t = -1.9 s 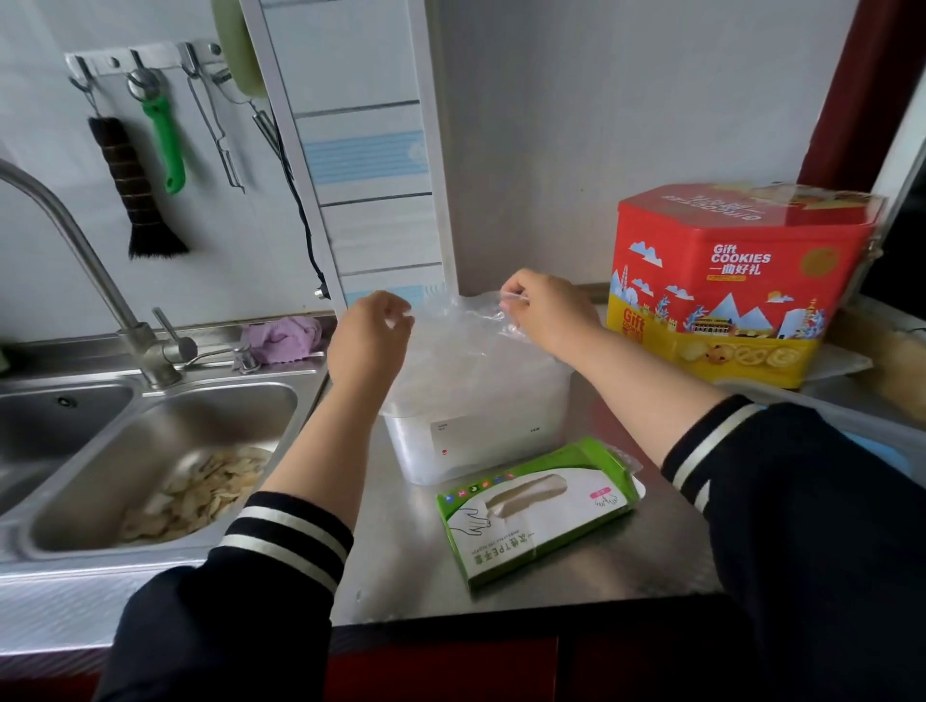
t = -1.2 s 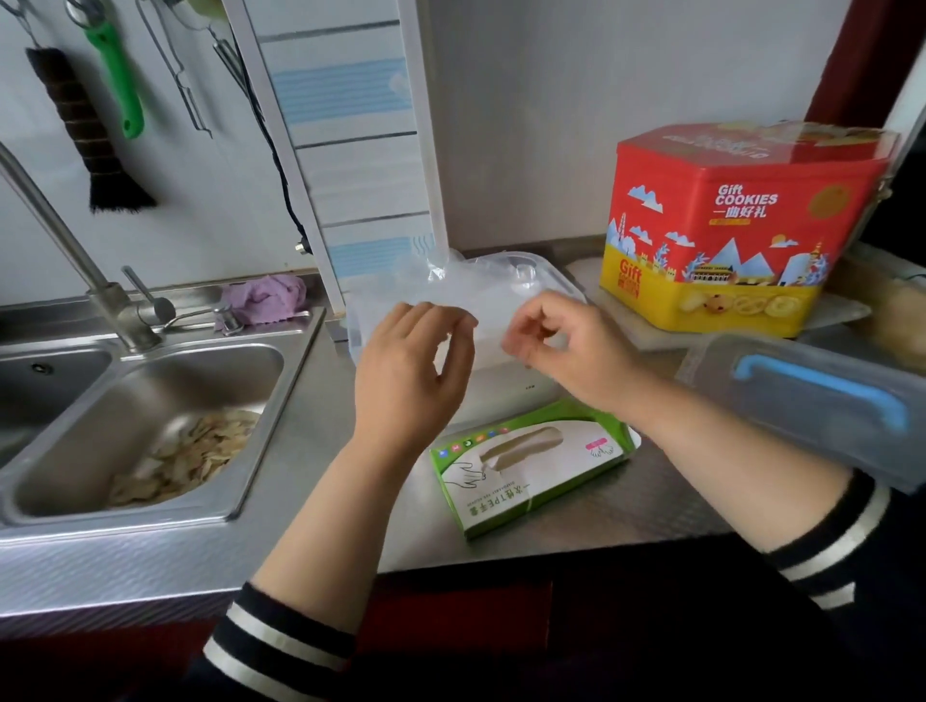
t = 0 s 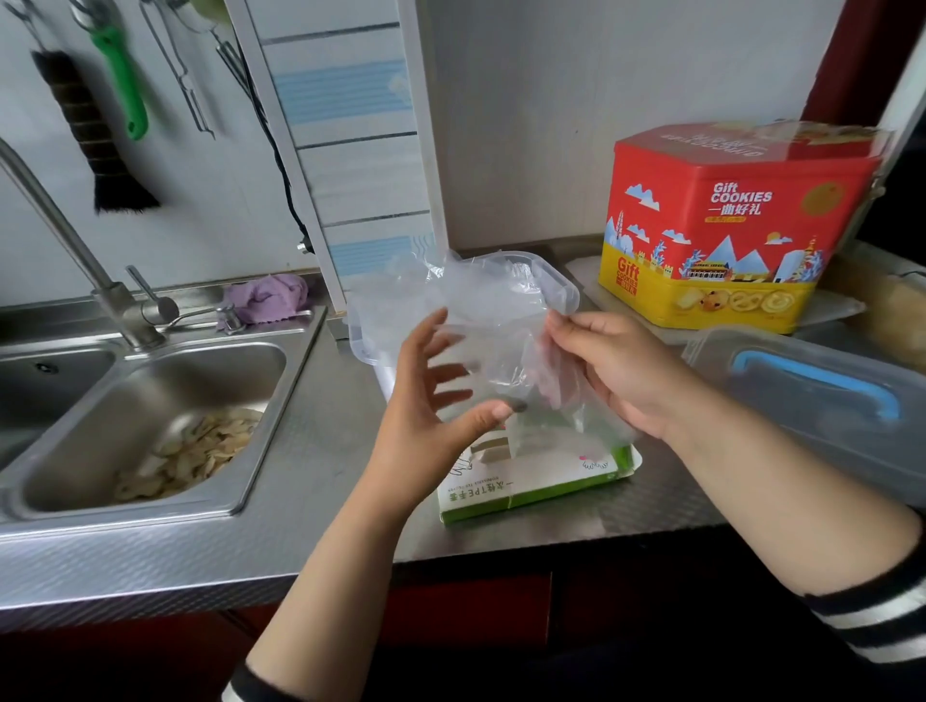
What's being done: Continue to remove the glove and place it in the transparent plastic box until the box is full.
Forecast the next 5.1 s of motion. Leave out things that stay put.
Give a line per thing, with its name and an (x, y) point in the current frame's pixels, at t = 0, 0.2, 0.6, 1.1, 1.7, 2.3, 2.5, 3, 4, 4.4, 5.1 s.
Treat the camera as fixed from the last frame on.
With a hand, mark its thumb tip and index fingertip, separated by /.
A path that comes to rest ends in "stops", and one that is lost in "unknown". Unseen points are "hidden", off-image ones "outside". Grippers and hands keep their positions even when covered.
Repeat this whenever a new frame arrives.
clear plastic glove: (547, 384) (555, 416) (521, 355) (466, 288) (453, 306) (453, 306) (453, 306) hidden hidden hidden hidden
clear plastic glove: hidden hidden hidden hidden hidden hidden (503, 443) (531, 364) (478, 323) (452, 301) (439, 290)
left hand: (521, 405)/(456, 314) (527, 361)/(492, 297) (489, 291)/(479, 310) (410, 237)/(413, 246) (391, 274)/(359, 232) (543, 457)/(511, 392) (535, 468)/(510, 405) (533, 451)/(501, 391) (457, 237)/(446, 255) (400, 256)/(389, 256) (460, 310)/(460, 319)
right hand: (542, 317)/(530, 345) (528, 336)/(521, 372) (607, 287)/(509, 341) (524, 241)/(532, 225) (527, 253)/(531, 218) (500, 450)/(503, 442) (499, 432)/(511, 440) (548, 289)/(540, 323) (528, 277)/(526, 286) (495, 244)/(500, 230) (476, 306)/(496, 337)

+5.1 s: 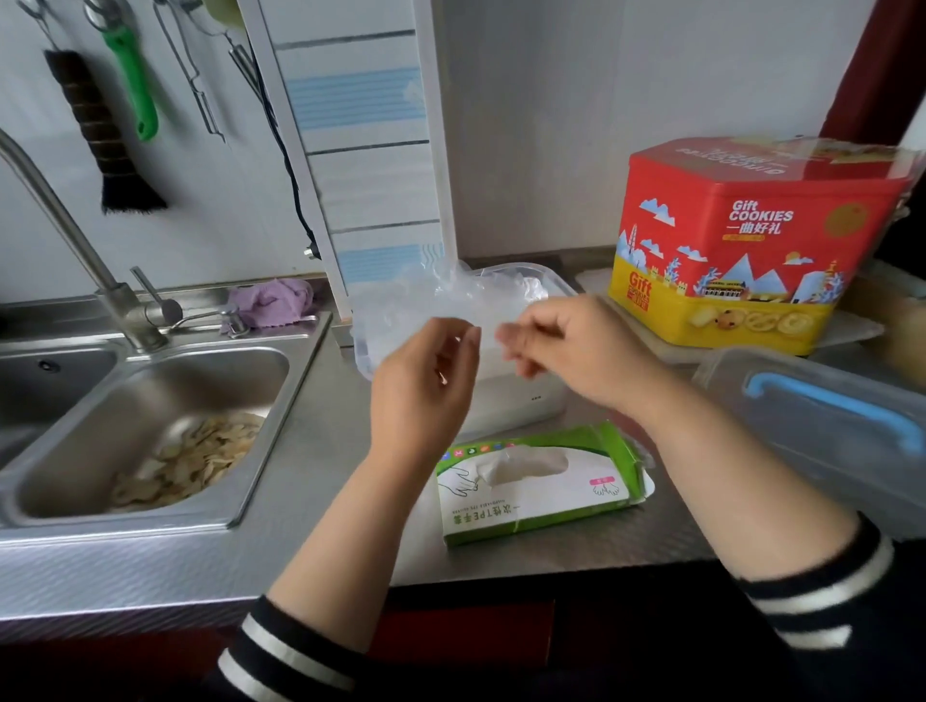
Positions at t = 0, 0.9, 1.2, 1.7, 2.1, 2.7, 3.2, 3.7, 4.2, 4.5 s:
clear plastic glove: hidden (530, 403) (531, 365) (549, 406) (524, 372) (442, 293) (452, 318) (464, 338) hidden hidden
clear plastic glove: hidden hidden hidden hidden hidden (369, 295) (292, 277) (407, 269) (459, 286) (469, 304)
left hand: (471, 329)/(469, 337) (552, 484)/(515, 443) (507, 409)/(474, 356) (538, 366)/(527, 343) (477, 326)/(481, 340) (321, 282)/(338, 298) (211, 239)/(238, 244) (321, 203)/(342, 217) (381, 291)/(381, 276) (436, 285)/(433, 267)
right hand: (487, 326)/(506, 357) (555, 339)/(547, 371) (582, 312)/(562, 344) (546, 326)/(523, 363) (530, 383)/(537, 329) (464, 199)/(478, 240) (503, 273)/(515, 279) (454, 215)/(429, 293) (502, 249)/(502, 229) (498, 280)/(511, 245)

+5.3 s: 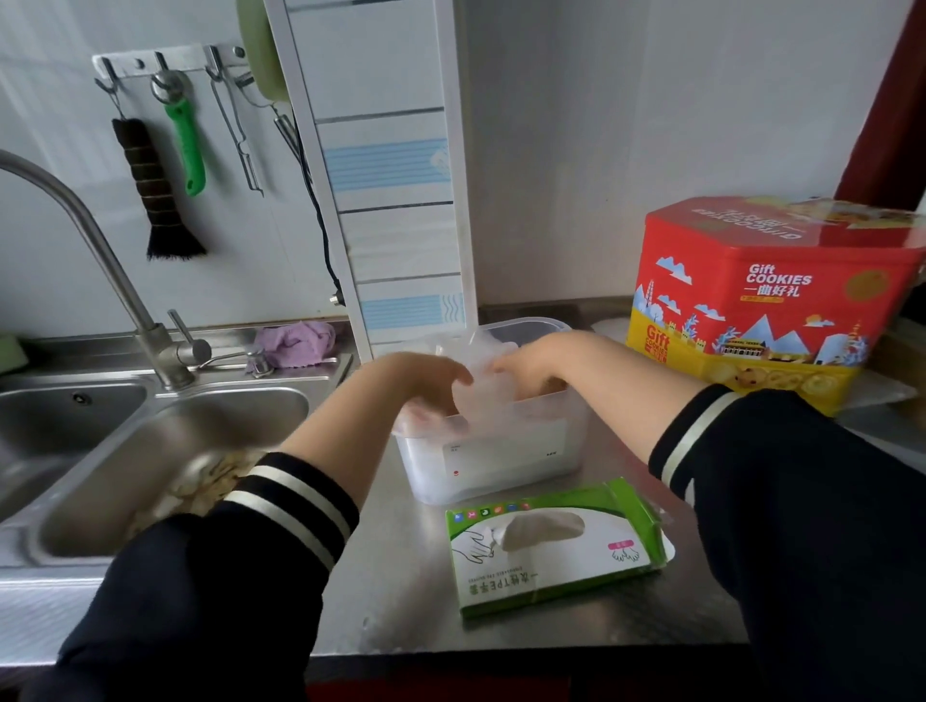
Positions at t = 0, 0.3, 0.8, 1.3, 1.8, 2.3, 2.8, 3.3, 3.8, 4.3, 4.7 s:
green and white glove carton: (556, 546) (556, 546) (556, 546) (539, 559) (555, 557) (557, 550) (557, 550) (557, 550) (557, 550) (557, 550) (567, 550)
clear plastic glove: hidden hidden hidden (520, 522) (557, 516) (593, 492) (602, 415) (522, 355) (474, 368) (491, 385) (491, 385)
clear plastic glove: hidden hidden hidden hidden hidden hidden hidden (521, 522) (521, 522) (521, 522) (528, 503)
left hand: (464, 425)/(463, 374) (465, 336)/(460, 328) (555, 499)/(534, 460) (547, 532)/(532, 496) (553, 534)/(534, 484) (615, 475)/(600, 466) (612, 350)/(595, 376) (470, 313)/(487, 313) (424, 314)/(420, 300) (492, 364)/(491, 370) (565, 543)/(556, 470)
right hand: (519, 405)/(489, 367) (511, 328)/(508, 338) (519, 523)/(524, 511) (541, 497)/(543, 505) (602, 470)/(587, 477) (653, 454)/(635, 487) (550, 495)/(640, 388) (572, 297)/(577, 339) (523, 330)/(528, 327) (506, 394)/(527, 408) (523, 493)/(559, 515)

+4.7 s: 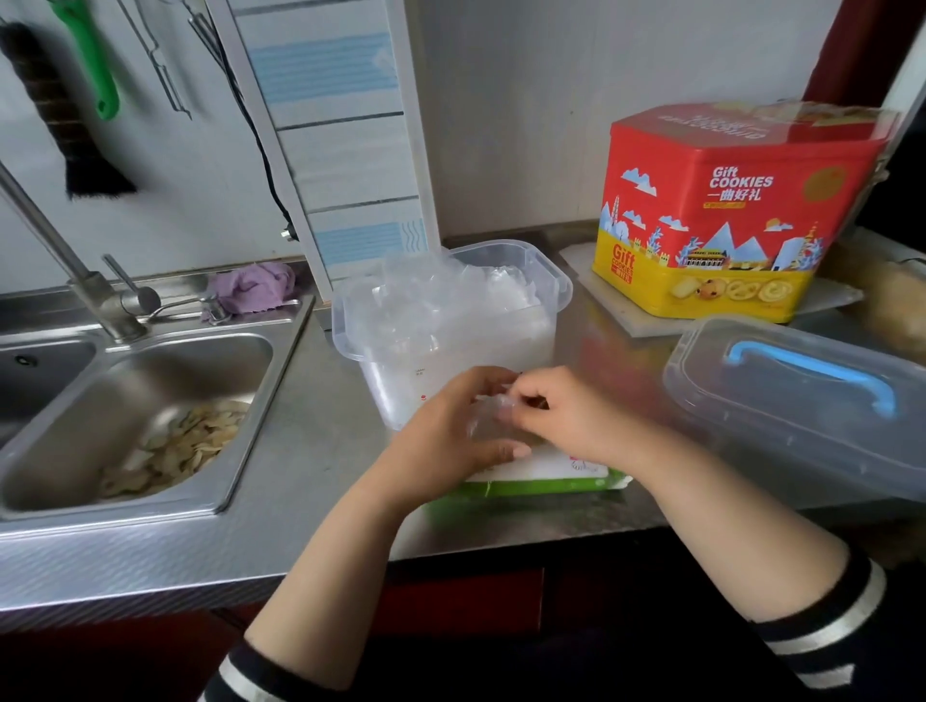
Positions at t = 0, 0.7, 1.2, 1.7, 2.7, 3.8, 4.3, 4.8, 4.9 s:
clear plastic glove: (495, 417) (532, 367) (559, 340) (506, 309) (462, 299) (453, 307) hidden hidden hidden
clear plastic glove: hidden hidden (486, 441) (486, 441) (486, 441) (481, 384) (503, 395) (513, 402) (507, 413)
left hand: (530, 450)/(520, 383) (513, 455)/(506, 400) (565, 310)/(514, 261) (490, 223)/(491, 254) (458, 269)/(453, 322) (514, 403)/(495, 381) (481, 410)/(496, 411) (478, 415)/(483, 399) (486, 421)/(480, 415)
right hand: (489, 409)/(525, 427) (568, 290)/(555, 326) (566, 234)/(537, 253) (503, 338)/(525, 242) (505, 253)/(499, 238) (497, 363)/(494, 373) (516, 333)/(514, 350) (530, 386)/(518, 380) (536, 379)/(527, 383)

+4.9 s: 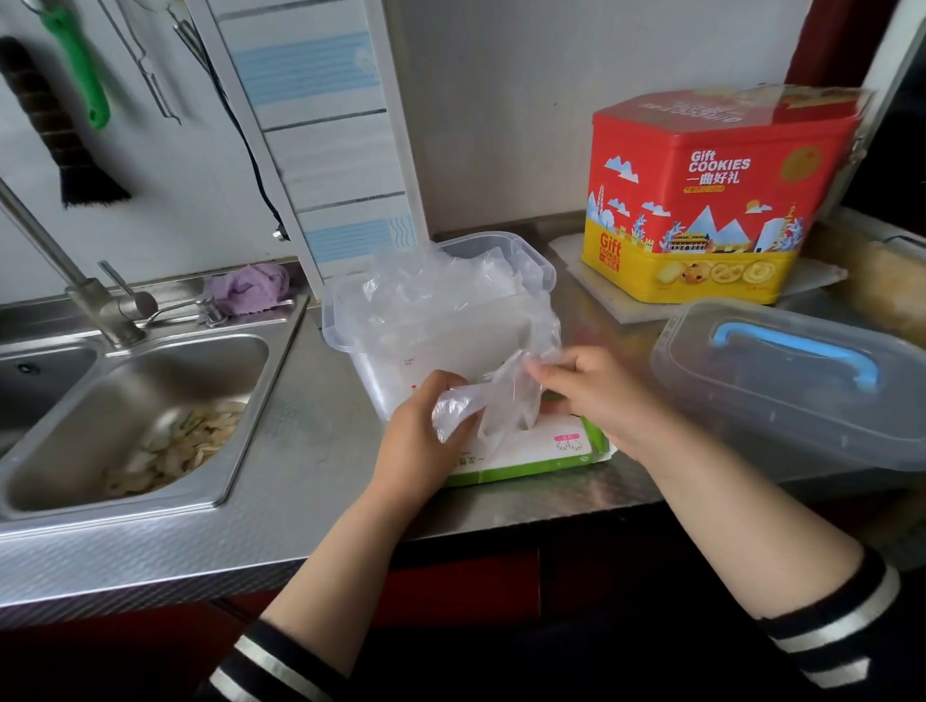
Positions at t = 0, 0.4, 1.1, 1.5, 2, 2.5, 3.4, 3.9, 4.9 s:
clear plastic glove: (495, 398) (528, 366) (576, 296) (515, 263) (475, 285) (431, 270) (423, 280) hidden hidden
clear plastic glove: hidden hidden hidden hidden hidden (353, 280) (332, 247) (402, 227) (426, 293)
left hand: (476, 406)/(468, 400) (465, 435)/(465, 425) (461, 359)/(496, 311) (508, 251)/(492, 282) (402, 235)/(411, 280) (301, 250)/(326, 269) (295, 202)/(313, 234) (349, 181)/(360, 218) (407, 337)/(412, 302)
right hand: (522, 363)/(514, 368) (583, 285)/(562, 288) (613, 218)/(579, 218) (564, 203)/(508, 236) (528, 266)/(517, 286) (474, 189)/(470, 217) (367, 169)/(385, 169) (439, 179)/(432, 201) (454, 320)/(446, 283)

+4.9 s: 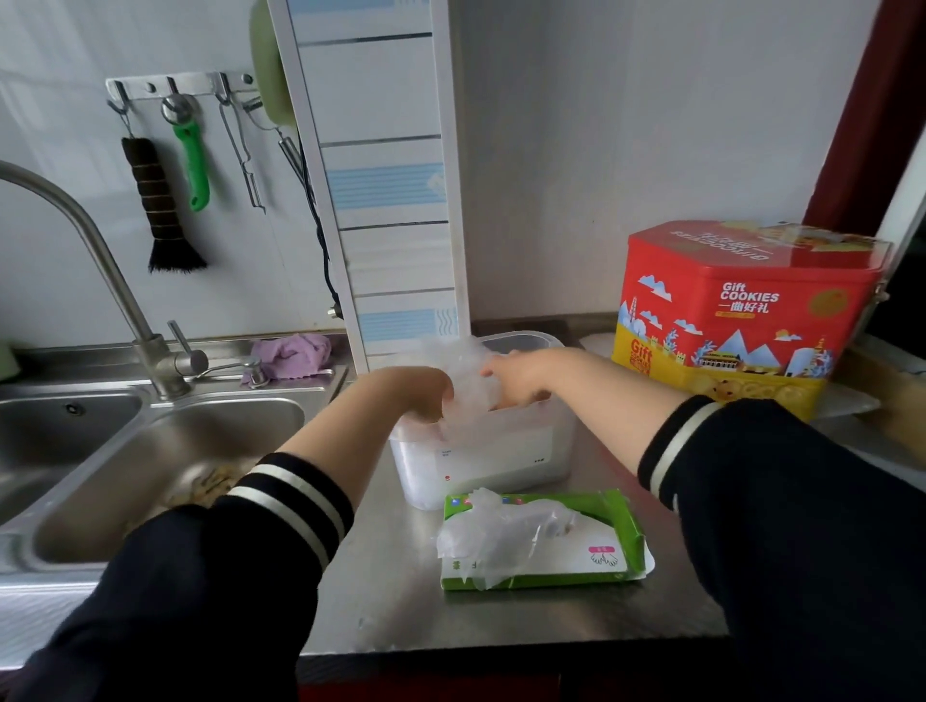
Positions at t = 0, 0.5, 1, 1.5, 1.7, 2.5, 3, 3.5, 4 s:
clear plastic glove: (499, 534) (499, 534) (517, 504) (536, 459) (544, 431) (523, 406) (482, 365) (464, 369) (472, 394)
clear plastic glove: hidden hidden hidden hidden hidden hidden (401, 350) (308, 340) (391, 341)
clear plastic glove: hidden hidden hidden hidden (515, 526) (520, 568) stops
left hand: (444, 424)/(450, 389) (469, 351)/(468, 325) (554, 542)/(548, 452) (521, 524)/(523, 479) (527, 542)/(508, 477) (507, 357)/(513, 359) (369, 324)/(387, 328) (282, 337)/(302, 346) (338, 314)/(363, 325)
right hand: (492, 413)/(485, 375) (487, 351)/(502, 358) (521, 494)/(523, 505) (567, 388)/(545, 411) (589, 357)/(564, 370) (548, 361)/(542, 368) (516, 294)/(510, 309) (473, 307)/(470, 317) (495, 330)/(501, 311)

